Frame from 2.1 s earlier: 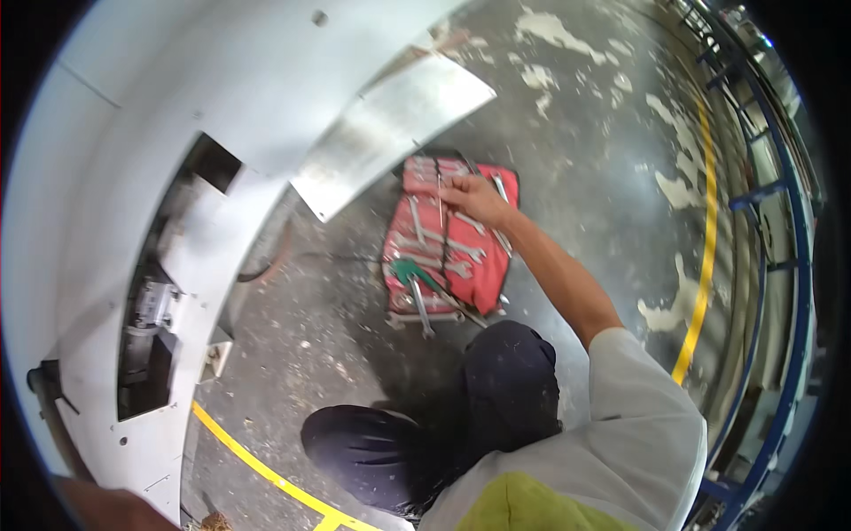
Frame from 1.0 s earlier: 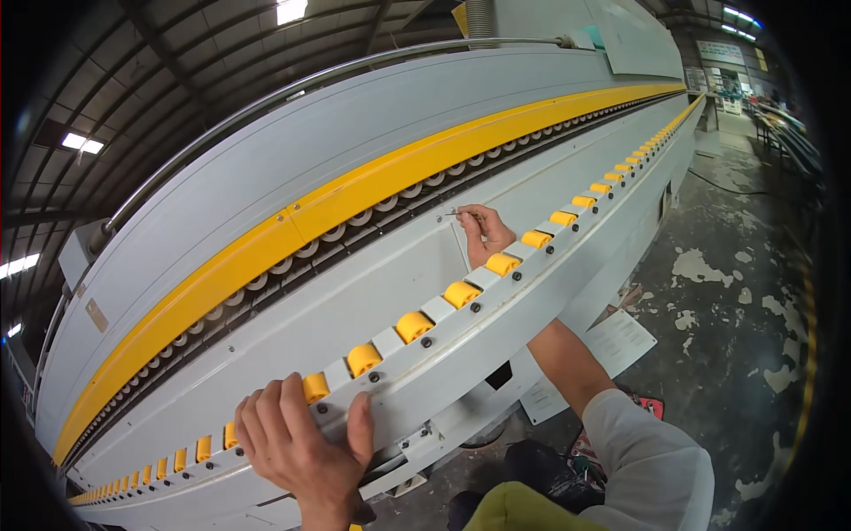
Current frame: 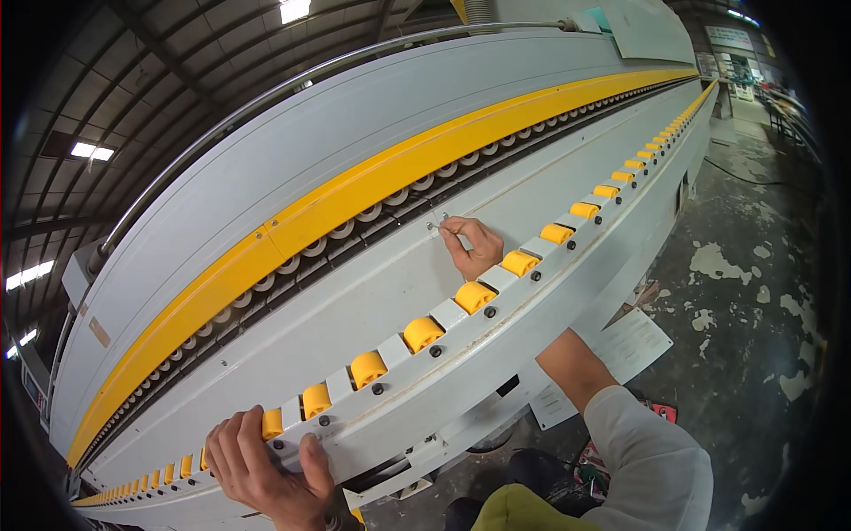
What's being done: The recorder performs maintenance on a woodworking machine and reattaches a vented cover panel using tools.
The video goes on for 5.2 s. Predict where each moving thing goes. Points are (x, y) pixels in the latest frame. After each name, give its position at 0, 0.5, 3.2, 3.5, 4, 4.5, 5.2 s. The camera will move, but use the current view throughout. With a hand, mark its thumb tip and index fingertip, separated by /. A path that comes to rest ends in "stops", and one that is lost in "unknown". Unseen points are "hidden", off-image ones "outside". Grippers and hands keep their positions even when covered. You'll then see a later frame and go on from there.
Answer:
small metal hex key: (437, 227) (453, 218) hidden (643, 433) (641, 433) hidden hidden
hex key set in green holder: hidden hidden (648, 408) (648, 408) (645, 411) (641, 418) (607, 425)
right hand: (445, 231)/(449, 224) (463, 228)/(465, 224) (647, 435)/(647, 433) (647, 439)/(647, 438) (650, 416)/(656, 409) (646, 420)/(648, 415) (624, 427)/(627, 416)

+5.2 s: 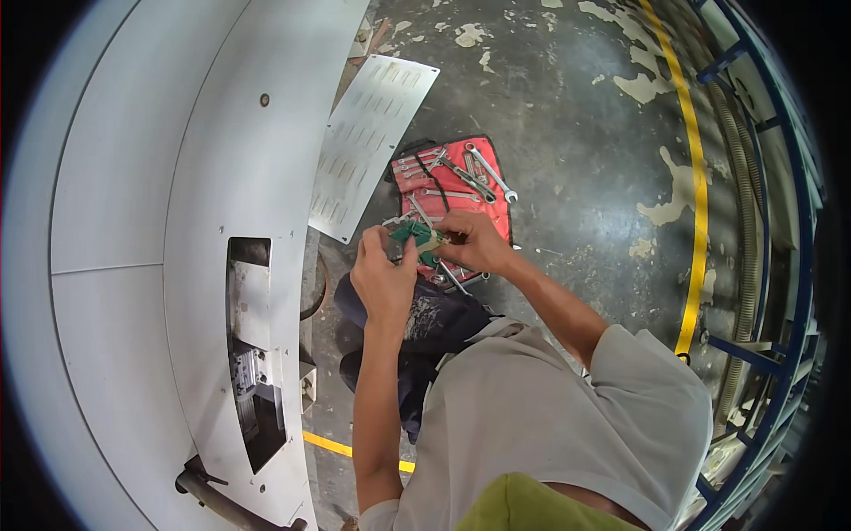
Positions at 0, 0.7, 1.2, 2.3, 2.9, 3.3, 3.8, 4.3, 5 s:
hex key set in green holder: (416, 235) (406, 238) (411, 254) (466, 213) stops
small metal hex key: hidden hidden hidden (334, 284) (158, 350) (66, 367) hidden hidden hidden
left hand: (409, 241)/(384, 232) (374, 239)/(373, 237) (390, 255)/(394, 256) (322, 300)/(328, 296) (271, 432)/(278, 421) (303, 462)/(315, 455) (311, 458)/(325, 449) (317, 448)/(329, 438) (321, 458)/(331, 445)
right hand: (440, 251)/(434, 233) (421, 261)/(417, 245) (433, 267)/(430, 249) (347, 284)/(337, 283) (144, 340)/(155, 342) unknown

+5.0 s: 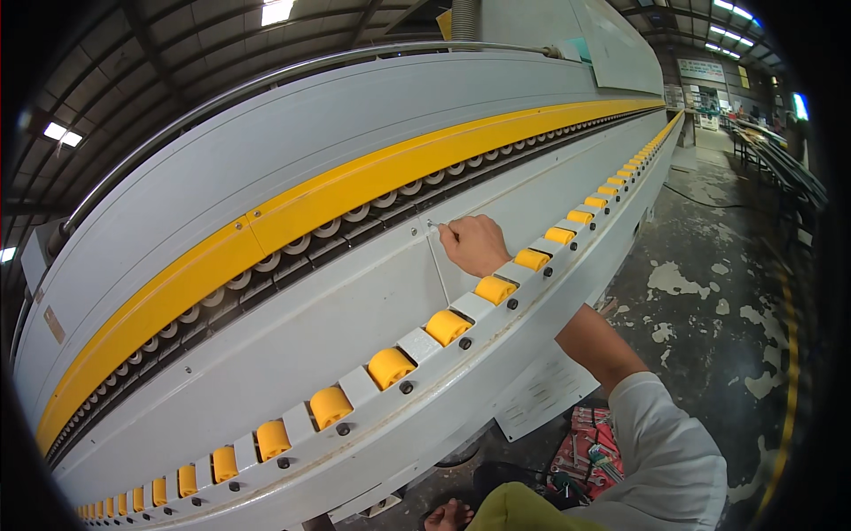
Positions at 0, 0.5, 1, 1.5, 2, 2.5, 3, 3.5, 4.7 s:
small metal hex key: (435, 224) (440, 220) (437, 206) (441, 208) (447, 206) (437, 204) (423, 218) hidden (427, 222)
left hand: (457, 500)/(464, 501) (459, 502)/(468, 506) (457, 504)/(465, 507) outside (164, 499)/(161, 481) (159, 496)/(154, 477) (164, 495)/(154, 470) (166, 508)/(154, 488) (156, 506)/(153, 489)
right hand: (442, 225)/(457, 240) (450, 221)/(460, 231) (446, 218)/(444, 213) (439, 225)/(437, 227) (452, 220)/(452, 219) (437, 220)/(440, 220) (436, 224)/(440, 221) (415, 213)/(439, 221) (422, 205)/(431, 222)

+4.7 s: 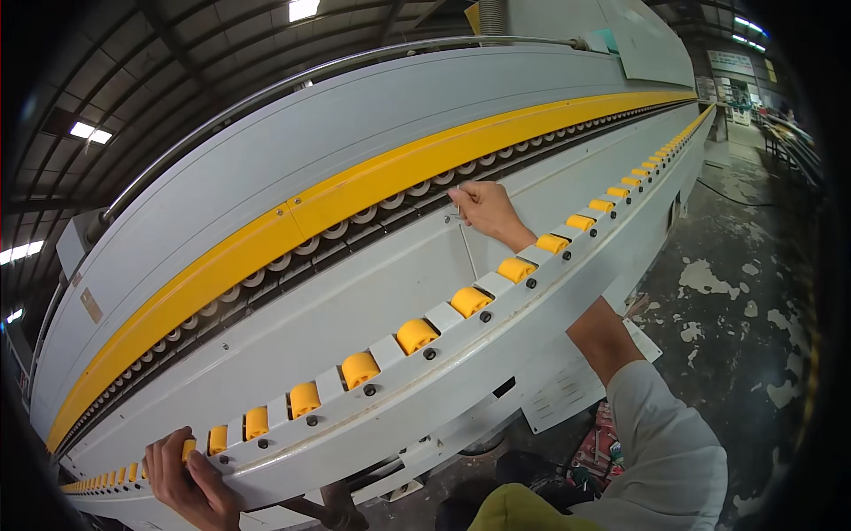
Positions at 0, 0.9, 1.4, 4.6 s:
small metal hex key: (459, 208) (461, 216) (456, 226) hidden
right hand: (453, 193)/(462, 208) (463, 201)/(467, 215) (456, 241)/(466, 246) (276, 479)/(290, 465)

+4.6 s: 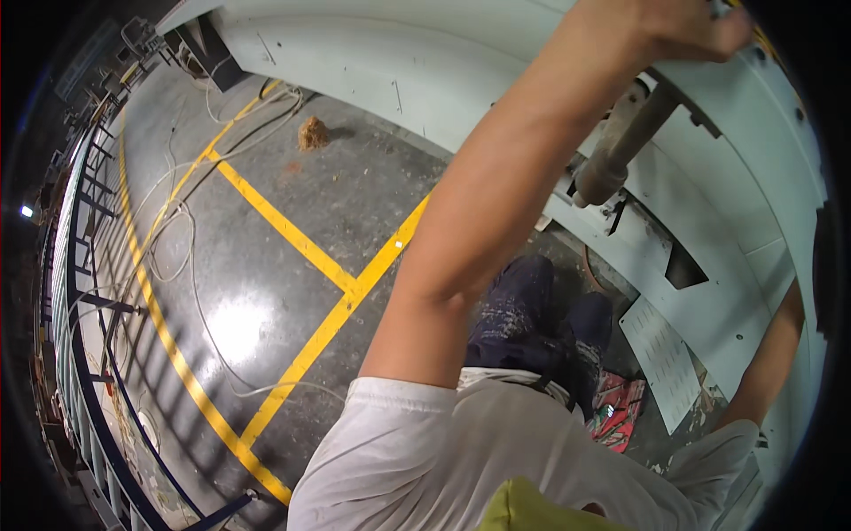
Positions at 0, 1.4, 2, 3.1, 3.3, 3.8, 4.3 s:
right hand: (661, 87)/(675, 99) (744, 400)/(738, 408) unknown

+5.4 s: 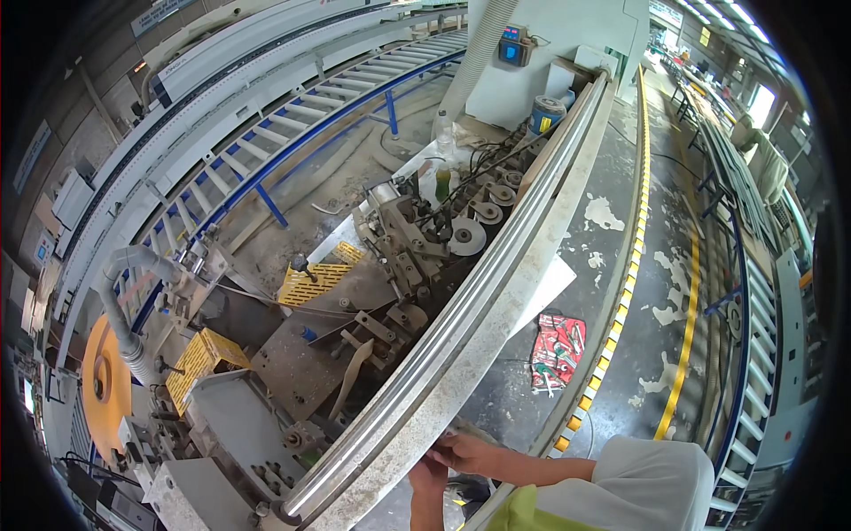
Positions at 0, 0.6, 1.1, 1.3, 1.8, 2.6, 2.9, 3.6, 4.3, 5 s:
small metal hex key: hidden hidden hidden hidden (450, 450) hidden hidden (446, 433) (441, 441) hidden
left hand: (421, 440)/(431, 431) (427, 436)/(436, 430) (436, 434)/(434, 427) (435, 434)/(428, 431) (435, 442)/(419, 442) (421, 462)/(418, 458) (423, 445)/(428, 442) (436, 438)/(433, 434) (427, 467)/(424, 463) (428, 451)/(433, 439)
right hand: (437, 436)/(429, 437) (443, 428)/(436, 430) (456, 420)/(454, 415) (454, 431)/(450, 428) (442, 448)/(443, 445) (430, 438)/(423, 440) (434, 443)/(428, 448) (447, 421)/(445, 432) (433, 443)/(439, 444) (428, 457)/(437, 451)

